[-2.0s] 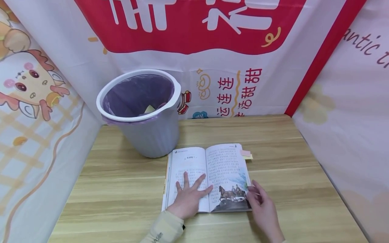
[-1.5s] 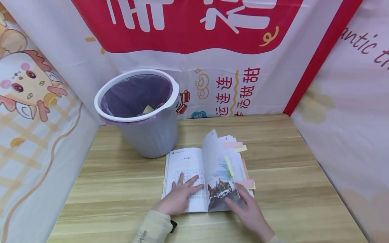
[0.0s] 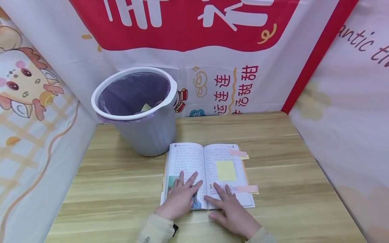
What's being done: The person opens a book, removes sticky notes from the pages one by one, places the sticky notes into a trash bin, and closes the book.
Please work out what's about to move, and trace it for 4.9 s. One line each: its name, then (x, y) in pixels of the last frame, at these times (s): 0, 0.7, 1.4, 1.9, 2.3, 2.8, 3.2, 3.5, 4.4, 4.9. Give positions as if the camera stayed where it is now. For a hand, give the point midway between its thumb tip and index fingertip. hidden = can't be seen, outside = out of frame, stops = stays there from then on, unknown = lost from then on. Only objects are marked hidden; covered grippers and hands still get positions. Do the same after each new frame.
yellow square sticky note: (226, 171) (226, 171) (223, 165) (221, 162) (223, 161) (227, 159) (231, 156) (237, 152) (173, 70) (135, 76)
left hand: (195, 187) (212, 197) stops
right hand: (205, 204) (225, 189) (215, 168) (224, 168) (227, 164) (230, 160) (234, 156) (240, 151) (183, 76) (144, 78)

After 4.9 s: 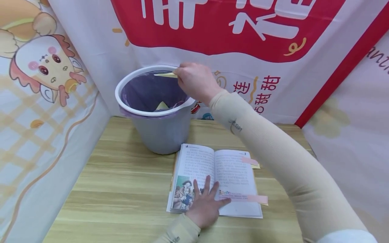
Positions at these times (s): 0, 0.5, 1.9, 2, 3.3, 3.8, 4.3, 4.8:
yellow square sticky note: (167, 75) (157, 87) hidden hidden hidden hidden hidden hidden
right hand: (172, 78) (163, 87) (248, 106) (255, 114) (257, 164) (250, 163) stops

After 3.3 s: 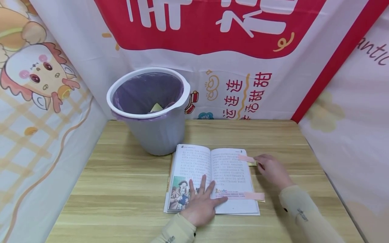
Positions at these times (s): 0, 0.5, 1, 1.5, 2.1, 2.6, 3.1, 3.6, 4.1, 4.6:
pink sticky strip: (246, 159) (246, 159) (243, 158) (244, 157) (246, 155) (249, 147) (248, 128) (227, 92) (184, 74) (160, 86)
right hand: (252, 161) (246, 161) (243, 159) (245, 158) (249, 152) (253, 146) (251, 127) (230, 94) (190, 76) (166, 86)

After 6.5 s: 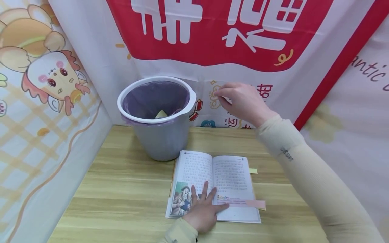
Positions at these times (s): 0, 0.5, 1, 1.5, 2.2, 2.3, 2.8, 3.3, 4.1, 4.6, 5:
right hand: (212, 99) (243, 109) (257, 136) (263, 158) (264, 180) (264, 182) (263, 189) (260, 193) (252, 200) stops

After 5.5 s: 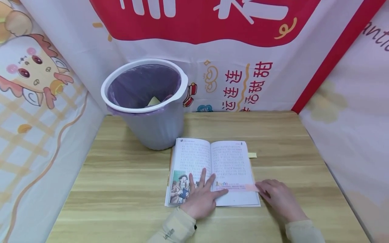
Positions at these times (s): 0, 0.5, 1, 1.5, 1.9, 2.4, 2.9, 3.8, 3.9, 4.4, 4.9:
pink sticky strip: (253, 188) (254, 187) (259, 176) (245, 145) (218, 94) (169, 82) (155, 87) hidden hidden hidden hidden
right hand: (254, 188) (257, 187) (264, 178) (252, 148) (221, 99) (174, 77) (160, 81) (173, 63) (179, 62) (220, 82) (248, 120)

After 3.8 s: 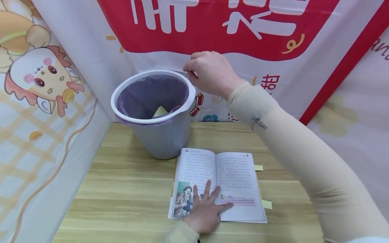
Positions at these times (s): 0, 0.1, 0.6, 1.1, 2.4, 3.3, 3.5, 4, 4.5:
right hand: (183, 75) (189, 75) (229, 95) (256, 133) (261, 188) (256, 179) (255, 172) (251, 164) (255, 163)

